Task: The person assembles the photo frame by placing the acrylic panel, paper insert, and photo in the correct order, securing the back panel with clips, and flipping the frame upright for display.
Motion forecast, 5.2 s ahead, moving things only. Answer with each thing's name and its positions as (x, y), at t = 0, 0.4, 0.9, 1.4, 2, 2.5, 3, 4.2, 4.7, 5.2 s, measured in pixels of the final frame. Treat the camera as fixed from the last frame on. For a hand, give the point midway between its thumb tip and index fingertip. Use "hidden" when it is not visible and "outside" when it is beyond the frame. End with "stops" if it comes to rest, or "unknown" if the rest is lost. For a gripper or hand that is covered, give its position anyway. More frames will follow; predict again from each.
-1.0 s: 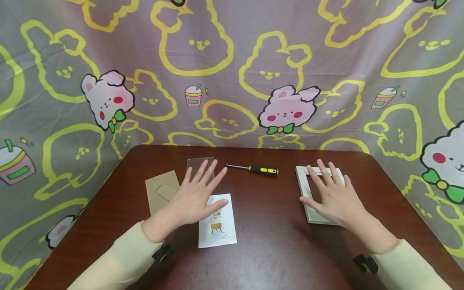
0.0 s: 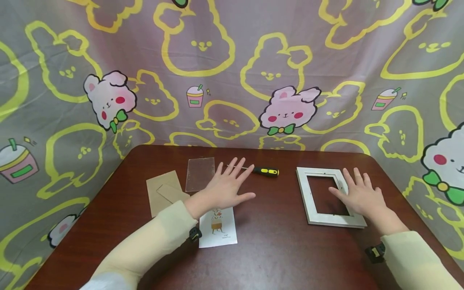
white photo frame: (328, 195) (328, 195) (328, 195) (328, 195) (329, 195) (328, 195) (329, 195) (329, 194) (322, 190) (308, 188)
right hand: (338, 179) (346, 182) (346, 186) (346, 192) (347, 195) (349, 196) (349, 197) (348, 197) (341, 193) (325, 181)

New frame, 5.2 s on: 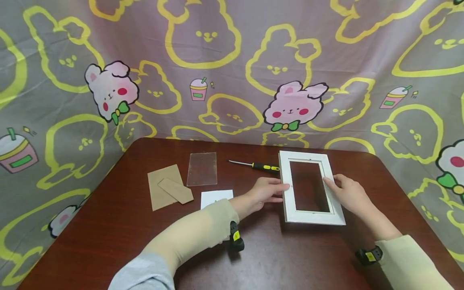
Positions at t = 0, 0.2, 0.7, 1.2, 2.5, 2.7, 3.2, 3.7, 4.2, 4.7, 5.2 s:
white photo frame: (310, 187) (304, 187) (289, 194) (279, 203) (269, 205) stops
left hand: (288, 185) (280, 185) (262, 191) (254, 198) (248, 196) (248, 196) (248, 196) (247, 196) (246, 194) (244, 189) (221, 154)
right hand: (329, 180) (324, 181) (310, 190) (297, 199) (285, 201) (285, 201) (285, 201) (284, 200) stops

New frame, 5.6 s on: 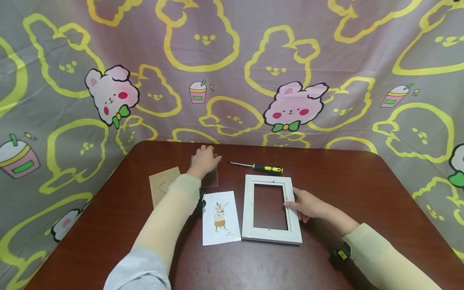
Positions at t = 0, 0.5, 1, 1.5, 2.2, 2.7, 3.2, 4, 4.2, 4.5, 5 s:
left hand: (216, 153) (212, 152) (213, 158) (208, 159) (208, 158) (207, 157) (201, 158) (198, 161) (199, 162) (199, 162) (196, 159)

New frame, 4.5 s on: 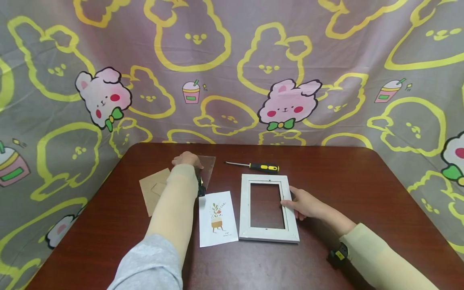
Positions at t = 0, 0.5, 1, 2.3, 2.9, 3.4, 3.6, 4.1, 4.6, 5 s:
clear acrylic panel: (199, 171) (200, 170) (200, 170) (200, 170) (203, 165) (205, 157) (211, 160) (228, 167) (247, 181) (256, 190)
left hand: (194, 163) (192, 160) (192, 161) (194, 163) (197, 156) (198, 151) (201, 153) (217, 160) (234, 172) (243, 179)

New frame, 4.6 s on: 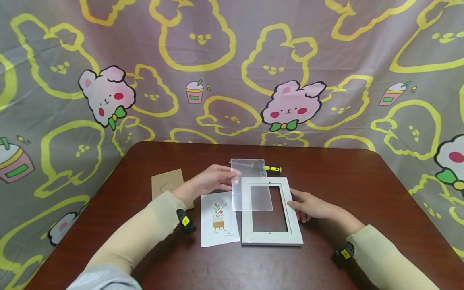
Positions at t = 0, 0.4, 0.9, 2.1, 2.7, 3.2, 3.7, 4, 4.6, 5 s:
clear acrylic panel: (251, 184) (260, 193) (266, 203) (268, 207) stops
left hand: (239, 175) (247, 183) (254, 190) (259, 195) (257, 197) (255, 200) (253, 199) stops

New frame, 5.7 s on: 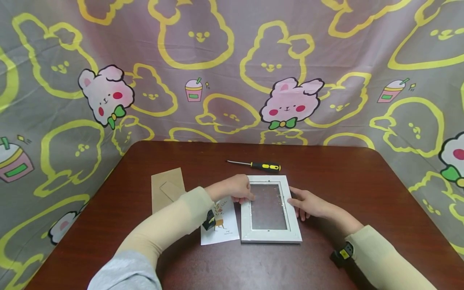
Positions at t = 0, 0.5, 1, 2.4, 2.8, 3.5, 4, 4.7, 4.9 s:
left hand: (250, 200) (249, 200) (250, 199) (205, 198) (204, 200) (204, 199) (203, 203) (208, 199) (209, 201)

